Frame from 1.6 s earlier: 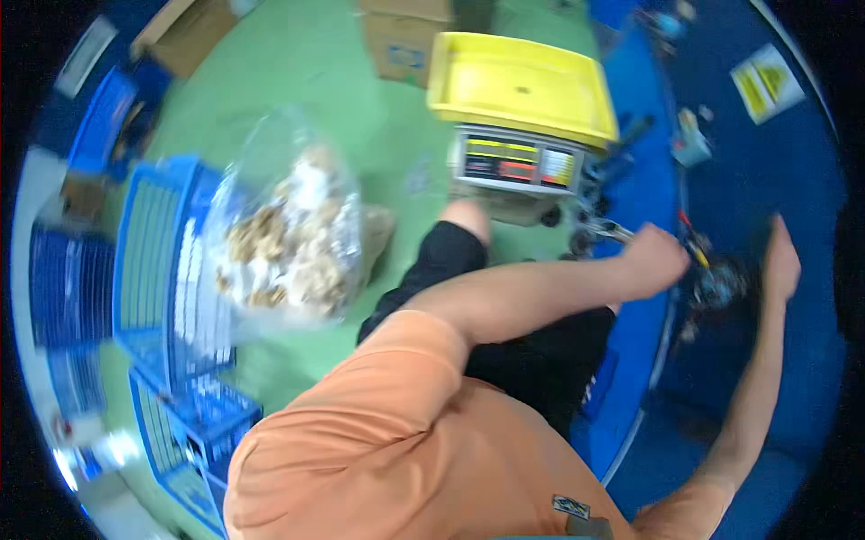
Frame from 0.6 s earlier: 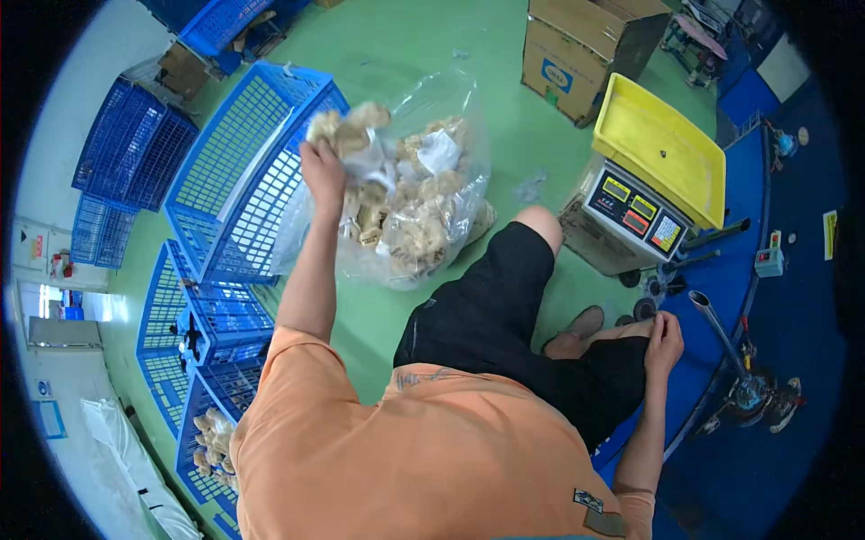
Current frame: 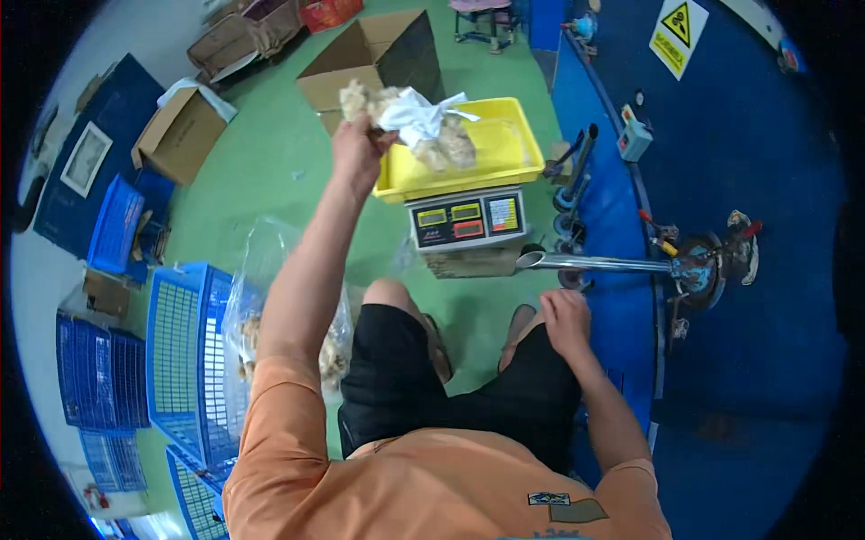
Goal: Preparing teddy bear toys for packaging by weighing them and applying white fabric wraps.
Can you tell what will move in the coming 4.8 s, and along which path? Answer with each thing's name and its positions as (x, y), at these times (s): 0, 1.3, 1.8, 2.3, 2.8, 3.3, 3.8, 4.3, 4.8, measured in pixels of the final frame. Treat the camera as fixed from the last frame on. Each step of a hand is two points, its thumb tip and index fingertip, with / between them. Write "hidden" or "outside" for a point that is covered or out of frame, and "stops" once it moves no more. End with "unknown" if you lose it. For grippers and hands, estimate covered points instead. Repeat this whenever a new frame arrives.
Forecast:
beige teddy bear with white shirt: (411, 121) (431, 158) stops
left hand: (362, 114)/(361, 114) (458, 392)/(460, 382) (470, 405)/(473, 396) (468, 405)/(469, 396) (465, 404)/(465, 394) (466, 403)/(467, 393) (474, 390)/(476, 383) (473, 374)/(475, 377) (473, 374)/(474, 378)
right hand: (545, 301)/(547, 300) (525, 282)/(529, 280) (544, 292)/(547, 290) (541, 291)/(544, 288) (536, 287)/(540, 284) (540, 289)/(543, 286) (535, 295)/(539, 292) (472, 358)/(477, 358) (478, 359)/(485, 362)

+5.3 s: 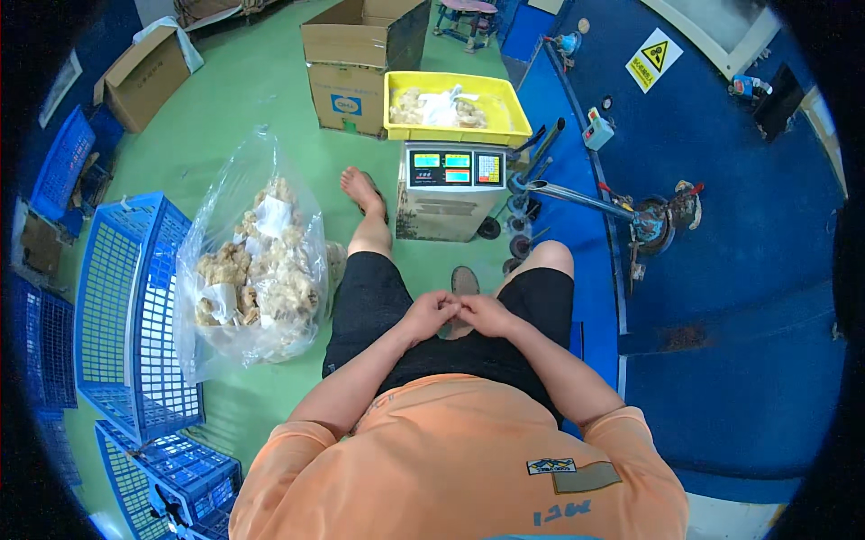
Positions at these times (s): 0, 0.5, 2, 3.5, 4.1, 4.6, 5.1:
brown sandal: (464, 289) (464, 289) (464, 289) (460, 287) (456, 329) stops
left hand: (455, 308)/(456, 312) (450, 304)/(452, 307) (442, 310)/(443, 309) (451, 313)/(451, 315) (460, 308)/(460, 310) (460, 306)/(460, 308) (447, 283)/(445, 289)
right hand: (457, 310)/(458, 312) (448, 312)/(451, 311) (438, 278)/(445, 280) (434, 325)/(438, 328) (414, 364)/(418, 367) unknown

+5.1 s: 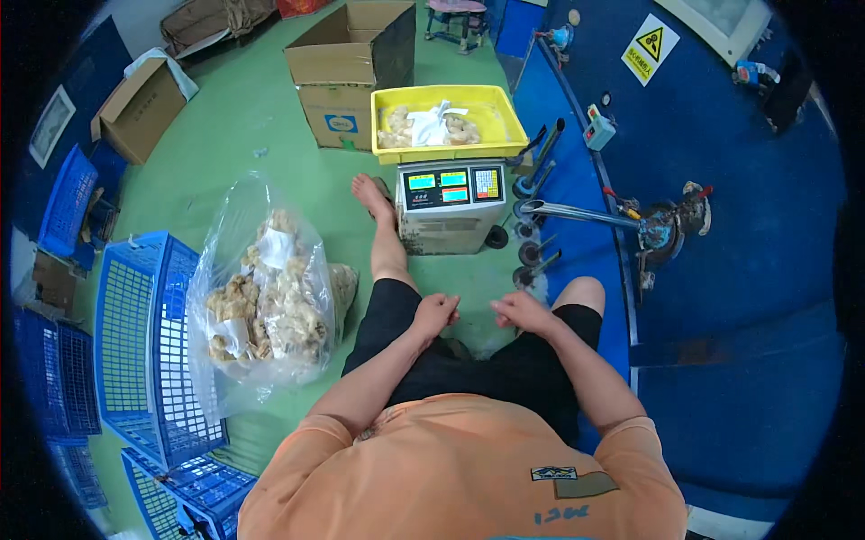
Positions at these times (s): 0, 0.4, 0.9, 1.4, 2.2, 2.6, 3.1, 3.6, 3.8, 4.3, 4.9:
beige teddy bear with white shirt: (428, 128) (428, 128) (428, 128) (434, 134) (423, 232) (450, 252) (476, 260) (479, 228) (473, 224) (480, 246) (480, 246)
left hand: (453, 303)/(452, 309) (422, 243)/(421, 238) (428, 136)/(427, 131) (446, 116)/(446, 111) (405, 197)/(429, 184) (438, 226)/(455, 220) (471, 255)/(475, 250) (475, 233)/(475, 219) (471, 232)/(471, 218) (473, 253)/(476, 237) (460, 250)/(463, 234)
right hand: (496, 309)/(498, 313) (490, 294)/(488, 299) (471, 300)/(470, 301) (475, 293)/(474, 294) (501, 272)/(496, 266) (491, 268)/(490, 255) (499, 250)/(494, 244) (496, 248)/(496, 238) (499, 247)/(500, 238) (499, 249)/(501, 237) (489, 263)/(489, 256)

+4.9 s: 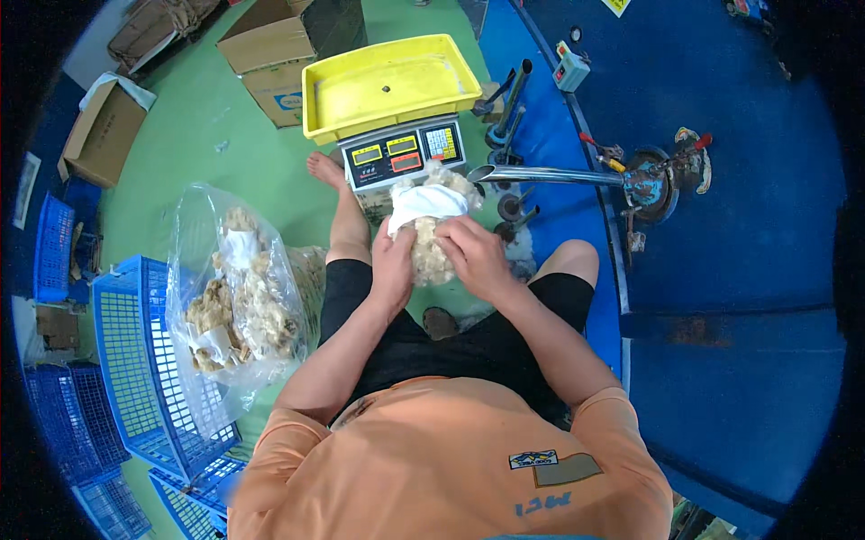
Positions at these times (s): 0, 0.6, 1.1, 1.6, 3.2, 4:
beige teddy bear with white shirt: (432, 220) (426, 221) (422, 226) (422, 229) (436, 237) (429, 225)
left hand: (410, 228)/(413, 209) (404, 234)/(406, 212) (400, 237)/(403, 217) (402, 243)/(400, 219) (416, 220)/(419, 209) (411, 207)/(414, 190)
right hand: (442, 241)/(441, 234) (443, 253)/(442, 247) (474, 220)/(477, 219) (458, 232)/(459, 226) (465, 216)/(466, 210) (442, 246)/(444, 234)

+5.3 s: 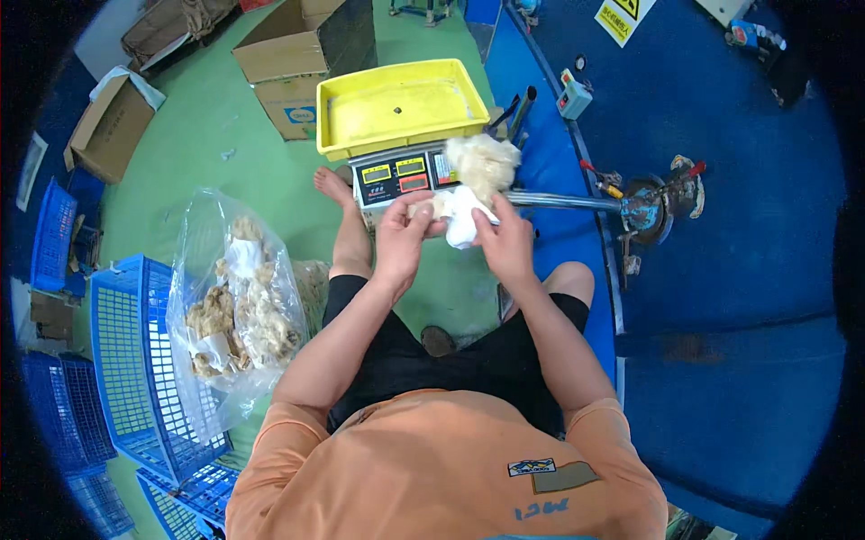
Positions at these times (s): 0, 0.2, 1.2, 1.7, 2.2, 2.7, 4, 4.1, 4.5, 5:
beige teddy bear with white shirt: (468, 193) (495, 207) (510, 214) (553, 206) (527, 202) (547, 182) (476, 201) (476, 200) (474, 202) (480, 197)
left hand: (427, 213)/(430, 200) (458, 208)/(463, 193) (483, 211)/(490, 190) (489, 182)/(494, 171) (457, 167)/(467, 173) (487, 150)/(490, 148) (454, 180)/(460, 198) (444, 180)/(459, 195) (436, 177)/(460, 191) (449, 145)/(470, 171)
right hand: (478, 218)/(487, 201) (525, 206)/(534, 185) (529, 193)/(535, 191) (591, 186)/(601, 193) (564, 176)/(574, 187) (574, 176)/(582, 184) (519, 193)/(521, 188) (516, 193)/(516, 186) (510, 192)/(511, 176) (515, 231)/(517, 186)

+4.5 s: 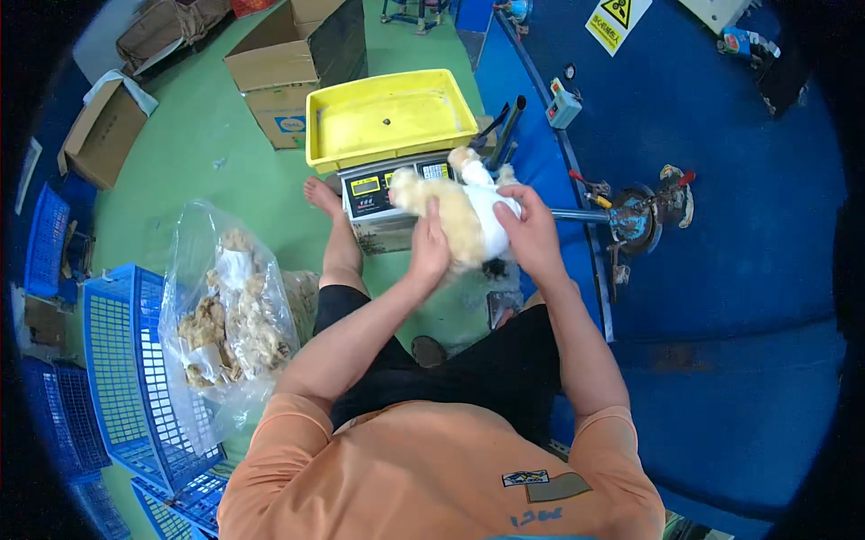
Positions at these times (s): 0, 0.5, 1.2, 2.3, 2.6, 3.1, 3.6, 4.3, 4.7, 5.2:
beige teddy bear with white shirt: (462, 216) (469, 211) (509, 229) (466, 222) (472, 223) (495, 219) (491, 215) (480, 213) (470, 209) (484, 210)
left hand: (425, 192)/(449, 205) (438, 160)/(459, 185) (487, 230)/(486, 203) (449, 185)/(461, 183) (443, 176)/(478, 181) (466, 203)/(476, 195) (464, 190)/(467, 184) (458, 168)/(469, 165) (451, 204)/(458, 193) (451, 208)/(458, 190)
right hand: (499, 206)/(500, 190) (504, 245)/(506, 200) (524, 207)/(527, 205) (497, 199)/(504, 183) (500, 199)/(504, 191) (514, 215)/(520, 197) (500, 217)/(503, 182) (493, 218)/(497, 192) (493, 218)/(502, 195) (502, 216)/(510, 200)

